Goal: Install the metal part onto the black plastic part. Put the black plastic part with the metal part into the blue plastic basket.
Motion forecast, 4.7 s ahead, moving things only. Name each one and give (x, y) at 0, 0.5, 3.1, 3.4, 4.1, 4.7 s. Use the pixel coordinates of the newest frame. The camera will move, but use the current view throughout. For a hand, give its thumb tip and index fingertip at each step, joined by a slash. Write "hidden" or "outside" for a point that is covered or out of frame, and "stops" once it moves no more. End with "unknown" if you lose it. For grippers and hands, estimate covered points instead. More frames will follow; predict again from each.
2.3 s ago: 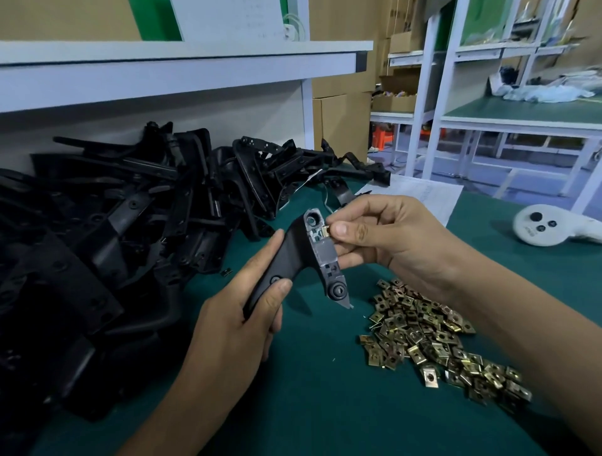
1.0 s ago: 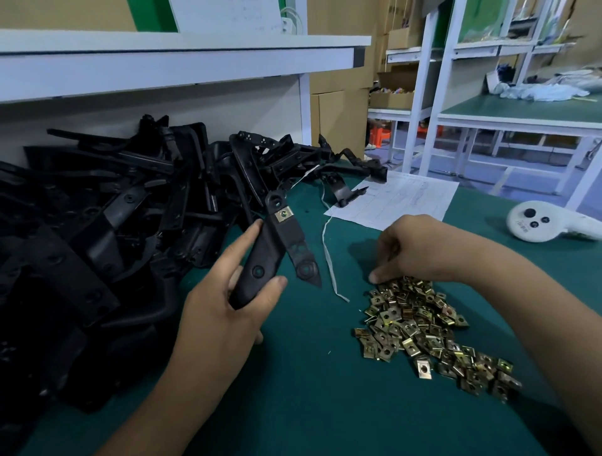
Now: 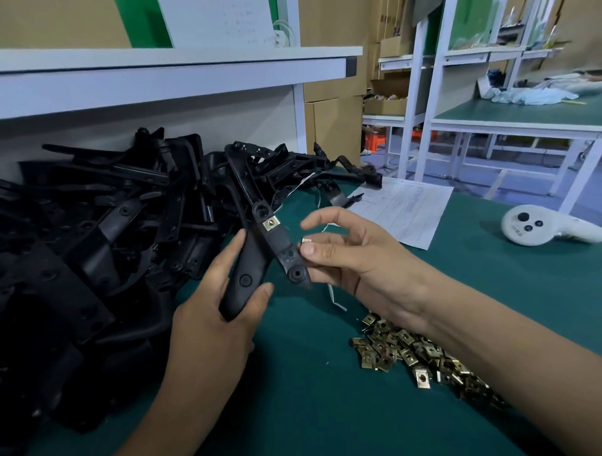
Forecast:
black plastic bracket: (263, 248) (266, 249) outside hidden hidden hidden
black plastic bracket: hidden hidden hidden hidden (236, 240) (224, 254)
brass metal clip: (271, 223) (276, 225) outside hidden hidden hidden
brass metal clip: (306, 242) (303, 248) outside hidden hidden hidden
right hand: (305, 252)/(300, 232) (304, 247)/(298, 245) unknown

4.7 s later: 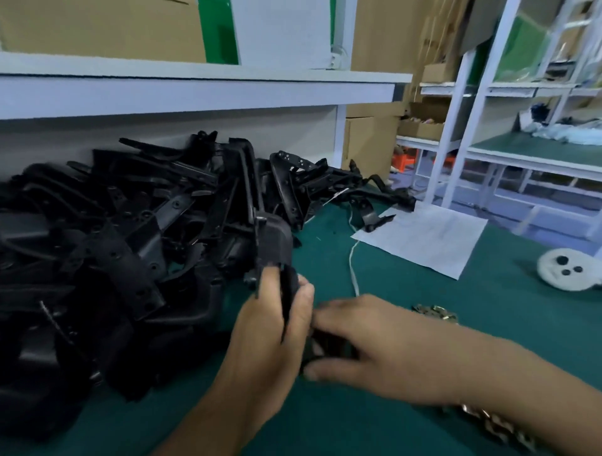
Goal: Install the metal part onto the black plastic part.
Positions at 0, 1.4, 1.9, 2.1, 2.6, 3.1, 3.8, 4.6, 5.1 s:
black plastic bracket: (277, 259) (327, 282) (327, 277) (326, 276) (333, 282) (336, 292) (309, 270) (304, 266) (305, 267)
brass metal clip: hidden (375, 277) (360, 254) (352, 262) (355, 268) (364, 269) (319, 246) (310, 243) (313, 244)
brass metal clip: hidden hidden hidden hidden hidden hidden hidden (343, 264) (335, 277)
left hand: (307, 286)/(305, 286) (316, 314)/(308, 256) (319, 312)/(312, 251) (317, 310)/(316, 248) (319, 315)/(327, 256) (322, 321)/(337, 265) (305, 304)/(304, 246) (298, 299)/(291, 242) (298, 299)/(290, 240)
right hand: (304, 373)/(319, 357) (382, 285)/(378, 268) (374, 262)/(361, 253) (364, 268)/(352, 261) (366, 272)/(353, 267) (370, 269)/(335, 244) (347, 328)/(345, 317) (353, 264)/(341, 255) (345, 278)/(336, 282)

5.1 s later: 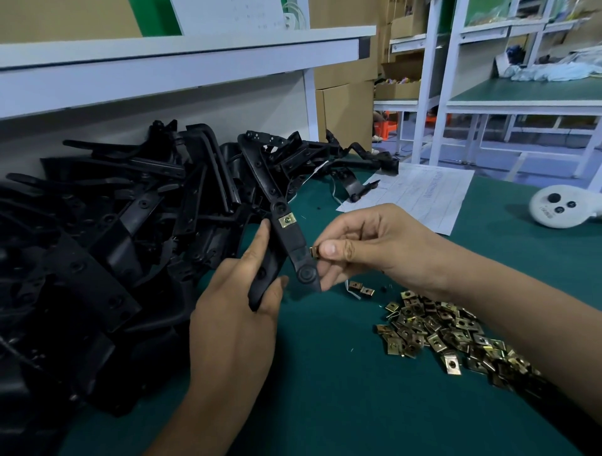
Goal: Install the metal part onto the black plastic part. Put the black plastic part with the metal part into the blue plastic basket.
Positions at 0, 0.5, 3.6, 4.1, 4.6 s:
black plastic bracket: hidden hidden (171, 274) (297, 214) (298, 289)
brass metal clip: (288, 220) (298, 227) hidden hidden hidden
brass metal clip: (314, 251) (320, 262) hidden hidden hidden
right hand: (325, 250)/(317, 256) (325, 258)/(325, 269) (128, 303)/(175, 260) (299, 208)/(296, 188) (352, 280)/(360, 271)

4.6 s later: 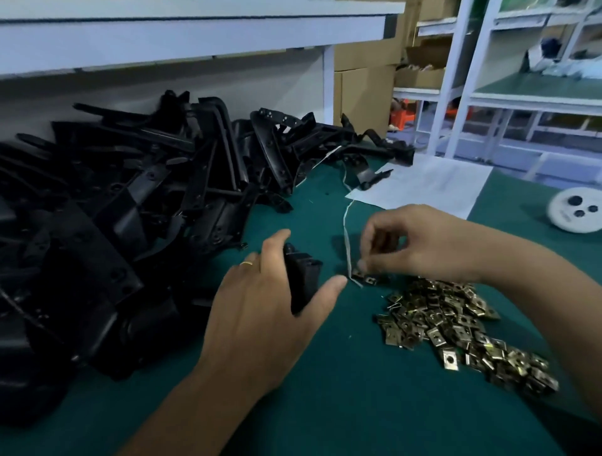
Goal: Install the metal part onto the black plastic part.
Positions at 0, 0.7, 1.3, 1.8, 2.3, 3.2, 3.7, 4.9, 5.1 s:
black plastic bracket: (301, 273) (312, 268) (298, 271) (299, 261) (297, 257) (300, 263) (299, 262) (294, 260) (295, 259)
brass metal clip: (358, 275) (357, 273) (340, 255) (325, 239) (312, 237) (316, 245) (298, 276) (308, 251) (310, 247)
left hand: (347, 281)/(287, 223) (328, 285)/(309, 224) (298, 280)/(291, 280) (323, 279)/(305, 257) (318, 276)/(299, 242) (322, 280)/(305, 249) (317, 279)/(303, 254) (313, 278)/(299, 253) (313, 277)/(295, 251)
right hand: (357, 268)/(365, 260) (360, 251)/(362, 264) (321, 305)/(319, 297) (329, 249)/(333, 239) (323, 233)/(319, 240) (325, 245)/(320, 249) (310, 246)/(315, 246) (318, 239)/(318, 245) (316, 239)/(310, 256)

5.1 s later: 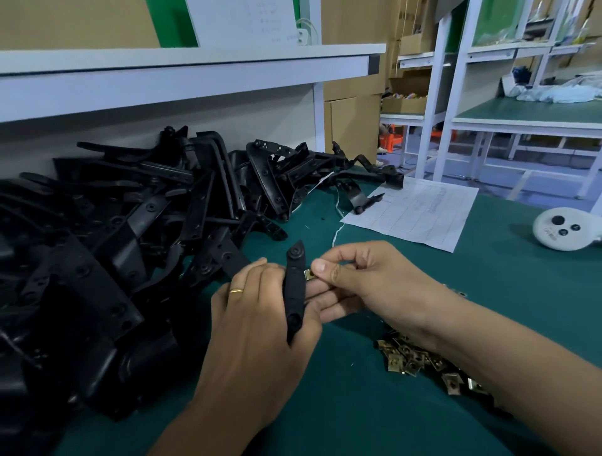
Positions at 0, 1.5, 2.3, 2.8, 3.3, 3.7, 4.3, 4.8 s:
black plastic bracket: (294, 287) (295, 289) (290, 286) (290, 284) (296, 286) (295, 284) (301, 289) (323, 309)
brass metal clip: (309, 274) (303, 274) (306, 270) (309, 267) (318, 269) (316, 270) (313, 276) (333, 299)
left hand: (313, 304)/(295, 278) (312, 314)/(297, 285) (306, 303)/(303, 293) (308, 306)/(298, 301) (313, 310)/(309, 292) (313, 310)/(311, 282) (315, 317)/(309, 290) (320, 342)/(325, 320)
right hand: (315, 266)/(310, 283) (309, 262)/(311, 286) (312, 280)/(323, 279) (312, 280)/(328, 279) (320, 282)/(334, 276) (321, 284)/(332, 278) (316, 287)/(328, 284) (340, 315)/(333, 282)

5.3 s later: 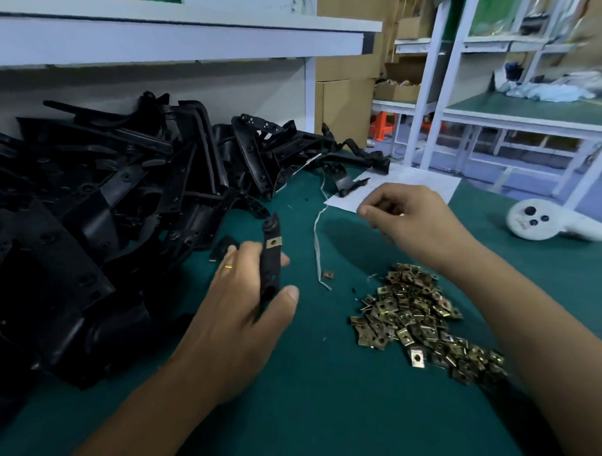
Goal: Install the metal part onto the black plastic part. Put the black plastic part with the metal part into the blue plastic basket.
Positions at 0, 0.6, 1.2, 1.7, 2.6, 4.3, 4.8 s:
black plastic bracket: (271, 258) (292, 270) (268, 244) (253, 235) (260, 237) (330, 258) hidden
brass metal clip: (274, 243) (293, 255) (269, 228) (249, 218) (256, 220) (342, 241) hidden
brass metal clip: (328, 275) (325, 278) (277, 228) (270, 230) (266, 251) (354, 288) hidden
left hand: (290, 289)/(288, 264) (328, 305)/(299, 274) (305, 278)/(256, 238) (294, 265)/(241, 229) (301, 271)/(253, 239) (357, 323)/(309, 231) unknown
right hand: (361, 208)/(363, 216) (326, 277)/(325, 274) (307, 235)/(295, 228) (296, 232)/(282, 220) (294, 248)/(285, 240) (342, 251)/(359, 269) unknown

